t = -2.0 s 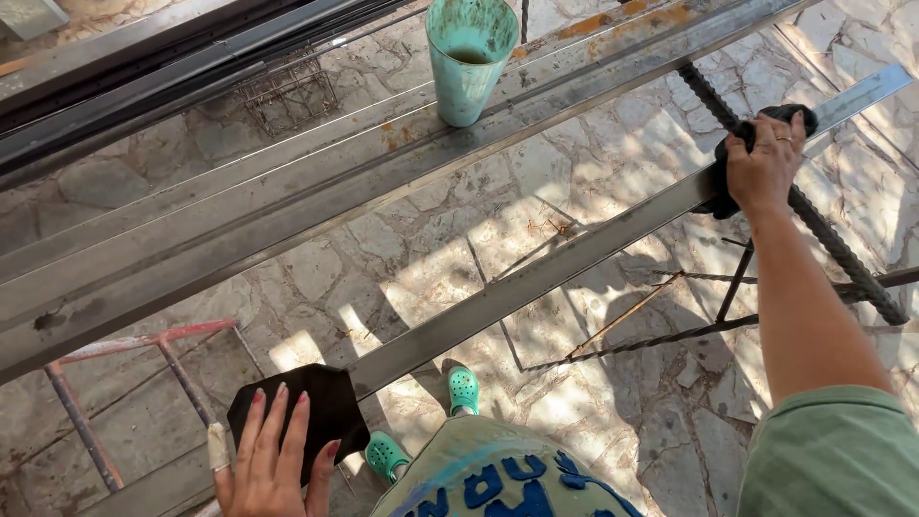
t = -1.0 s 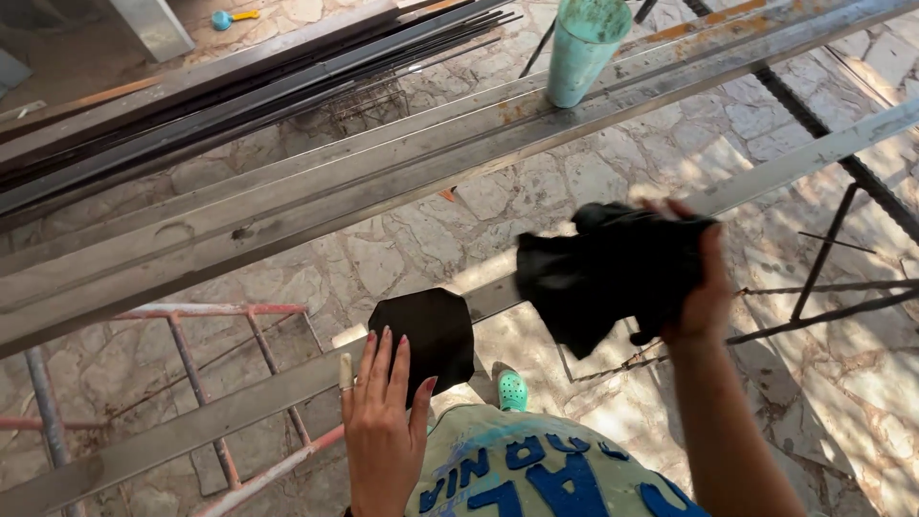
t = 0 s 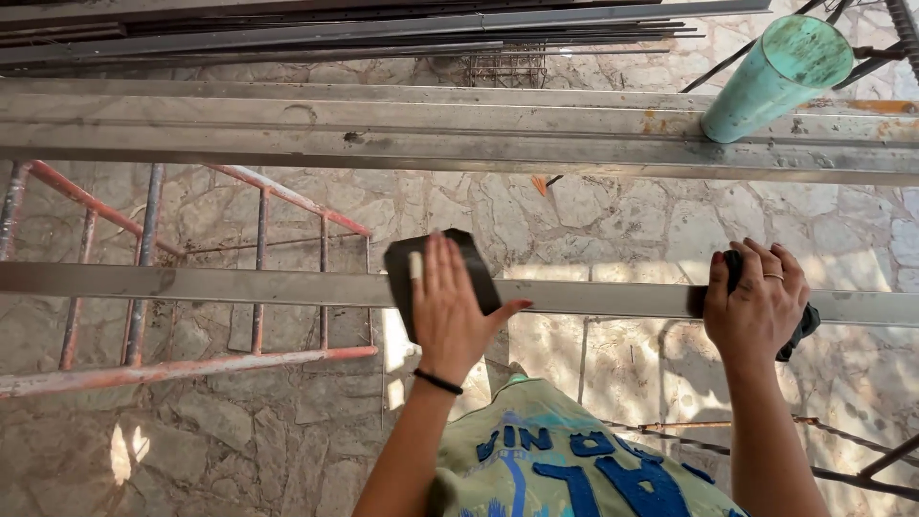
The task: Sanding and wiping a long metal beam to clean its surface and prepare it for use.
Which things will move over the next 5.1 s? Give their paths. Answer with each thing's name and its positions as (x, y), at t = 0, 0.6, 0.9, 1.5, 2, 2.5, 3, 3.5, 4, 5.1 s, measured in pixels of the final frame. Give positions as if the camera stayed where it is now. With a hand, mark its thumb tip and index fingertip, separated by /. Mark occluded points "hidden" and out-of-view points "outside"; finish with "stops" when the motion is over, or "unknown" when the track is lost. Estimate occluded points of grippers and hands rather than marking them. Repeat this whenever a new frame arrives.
dark sandpaper sheet: (441, 281) (534, 321) (518, 293) (479, 309) (468, 278) (515, 290) (524, 308) (486, 326) (415, 297) (421, 285)
left hand: (537, 308)/(460, 239) (609, 367)/(544, 278) (601, 331)/(520, 249) (576, 352)/(499, 272) (566, 308)/(486, 237) (601, 327)/(521, 247) (601, 353)/(527, 270) (565, 359)/(487, 283) (503, 326)/(423, 260) (529, 316)/(440, 252)

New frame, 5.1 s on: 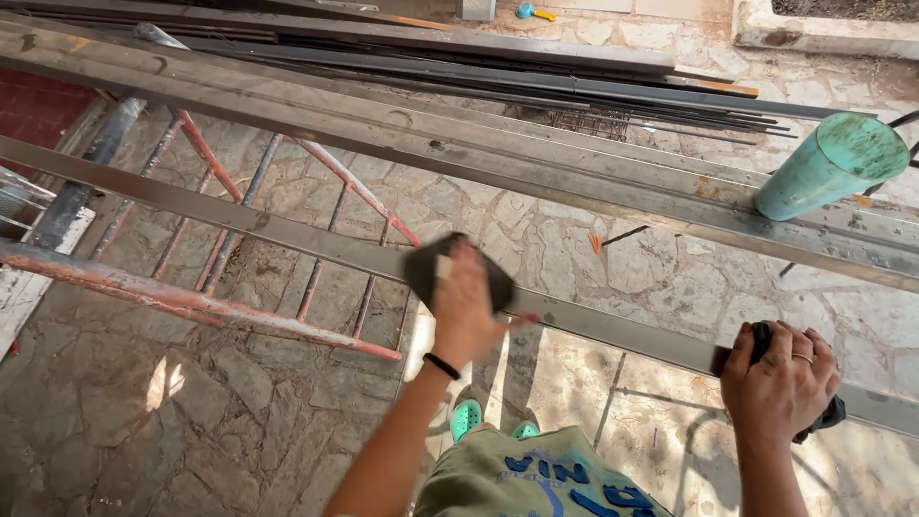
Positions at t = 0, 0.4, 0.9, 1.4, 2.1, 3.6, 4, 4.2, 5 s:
dark sandpaper sheet: (458, 276) (476, 282) (573, 319) (550, 327) (516, 285) (355, 260) (376, 271) (413, 256) (434, 259)
left hand: (545, 326)/(482, 254) (562, 344)/(501, 263) (628, 393)/(581, 290) (609, 399)/(574, 301) (566, 352)/(527, 260) (428, 303)/(374, 233) (449, 321)/(393, 245) (492, 304)/(440, 233) (515, 313)/(468, 238)

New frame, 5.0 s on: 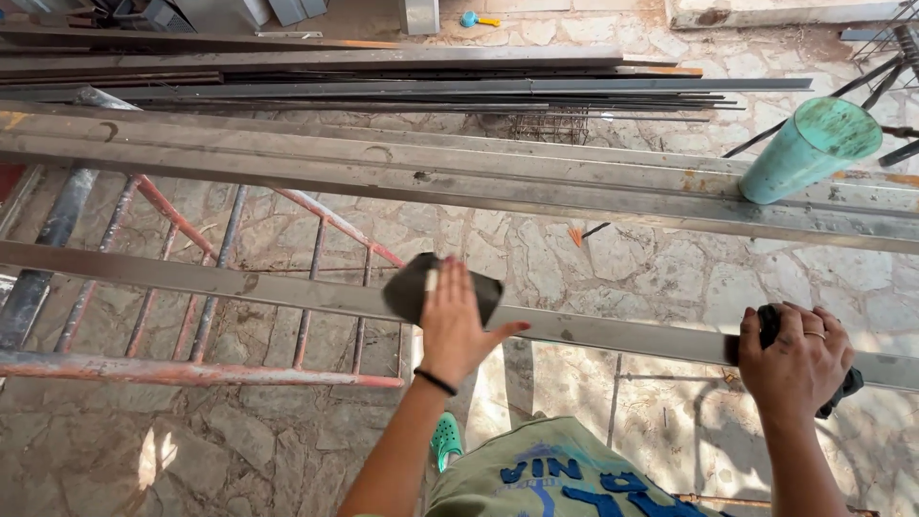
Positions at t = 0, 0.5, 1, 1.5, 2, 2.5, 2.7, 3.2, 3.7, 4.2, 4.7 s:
dark sandpaper sheet: (442, 292) (590, 329) (588, 355) (524, 321) (584, 307) (578, 333) (493, 324) (476, 300) (508, 312) (350, 301) (347, 296)
black rag: (793, 356) (787, 352) (794, 356) (791, 353) (792, 355) (796, 357) (794, 355) (793, 355) (798, 355) (783, 353) (514, 310)
left hand: (536, 334)/(472, 264) (666, 406)/(609, 306) (664, 427)/(616, 325) (621, 379)/(558, 293) (681, 377)/(615, 283) (656, 392)/(599, 300) (579, 374)/(520, 294) (580, 348)/(515, 274) (604, 357)/(536, 274) (429, 331)/(371, 269) (435, 359)/(375, 271)
right hand: (750, 313)/(780, 312) (747, 316)/(776, 311) (752, 316)/(779, 309) (751, 314)/(778, 311) (753, 312)/(778, 310) (760, 318)/(780, 310) (759, 315)/(779, 309) (757, 314)/(776, 309) (756, 315)/(777, 307) (783, 334)/(802, 302) (490, 306)/(520, 278)

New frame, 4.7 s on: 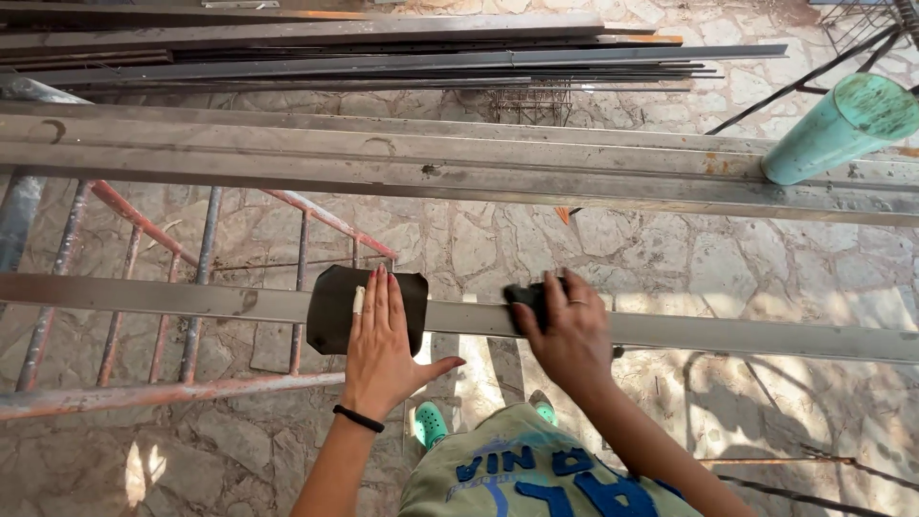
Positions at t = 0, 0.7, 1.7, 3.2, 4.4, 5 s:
dark sandpaper sheet: (368, 310) (344, 303) (384, 297) (311, 310) (442, 325) (364, 322)
black rag: (546, 312) (666, 323) (655, 321) stops
left hand: (467, 370)/(395, 280) (449, 350)/(381, 268) (490, 335)/(413, 262) (418, 330)/(342, 275) (514, 379)/(459, 288) (479, 370)/(409, 288)
right hand: (519, 308)/(549, 276) (651, 297)/(675, 292) (651, 291)/(673, 292) stops

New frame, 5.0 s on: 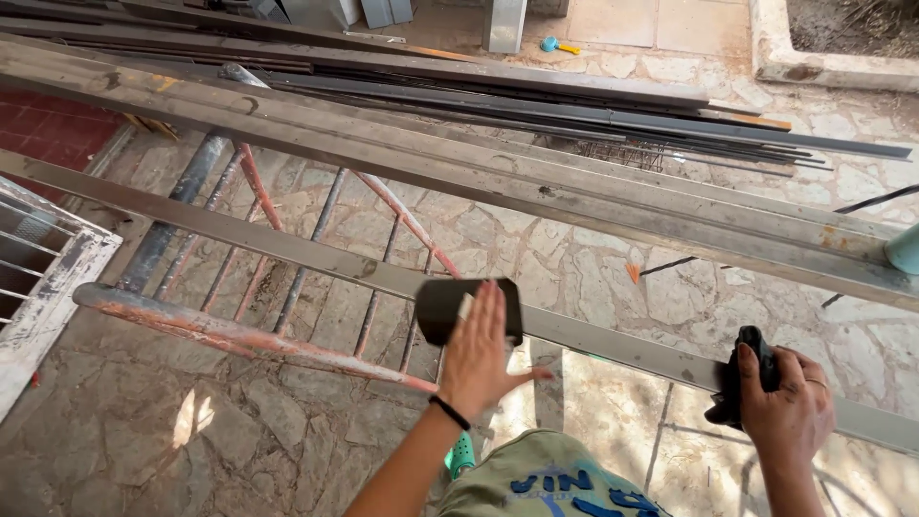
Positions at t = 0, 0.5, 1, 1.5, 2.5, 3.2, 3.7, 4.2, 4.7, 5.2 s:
dark sandpaper sheet: (468, 312) (514, 304) (593, 339) (596, 365) (498, 326) (592, 357) (572, 365) (530, 319) (538, 311) (530, 306)
left hand: (566, 381)/(513, 291) (607, 365)/(553, 275) (677, 412)/(629, 307) (668, 444)/(631, 332) (585, 390)/(536, 296) (660, 443)/(628, 331) (638, 452)/(614, 341) (612, 396)/(576, 300) (638, 371)/(585, 283) (620, 350)/(566, 273)

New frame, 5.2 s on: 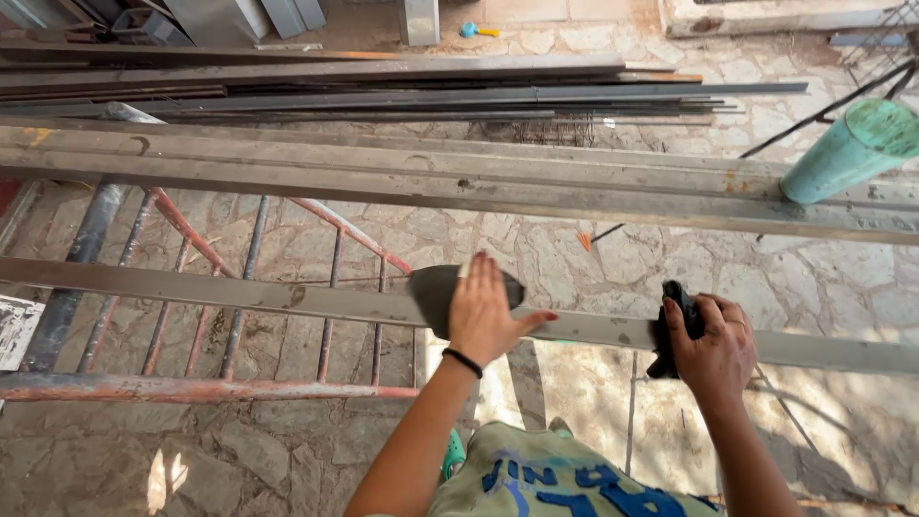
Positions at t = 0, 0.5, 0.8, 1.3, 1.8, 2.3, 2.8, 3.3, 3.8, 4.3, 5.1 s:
dark sandpaper sheet: (465, 297) (472, 311) (368, 300) (423, 284) (440, 304) (284, 301) (282, 295) (340, 292) (295, 273) (285, 280) (270, 287)
black rag: (678, 330) (678, 326) (679, 329) (678, 324) (679, 325) (558, 314) (395, 301) (567, 314) (561, 315) (559, 315) (571, 317)
left hand: (557, 324)/(496, 256) (554, 350)/(492, 271) (466, 314)/(402, 254) (517, 314)/(454, 252) (517, 330)/(454, 259) (345, 312)/(310, 270) (329, 303)/(309, 268) (403, 303)/(361, 251) (365, 270)/(309, 244) (356, 275)/(285, 244) (328, 304)/(280, 247)
right hand: (668, 300)/(690, 296) (672, 302)/(693, 297) (672, 301)/(693, 296) (673, 302)/(695, 298) (675, 299)/(694, 298) (542, 296)/(562, 291) (385, 288)/(410, 282) (565, 287)/(589, 291) (559, 289)/(585, 291) (556, 290)/(581, 291) (570, 288)/(595, 293)

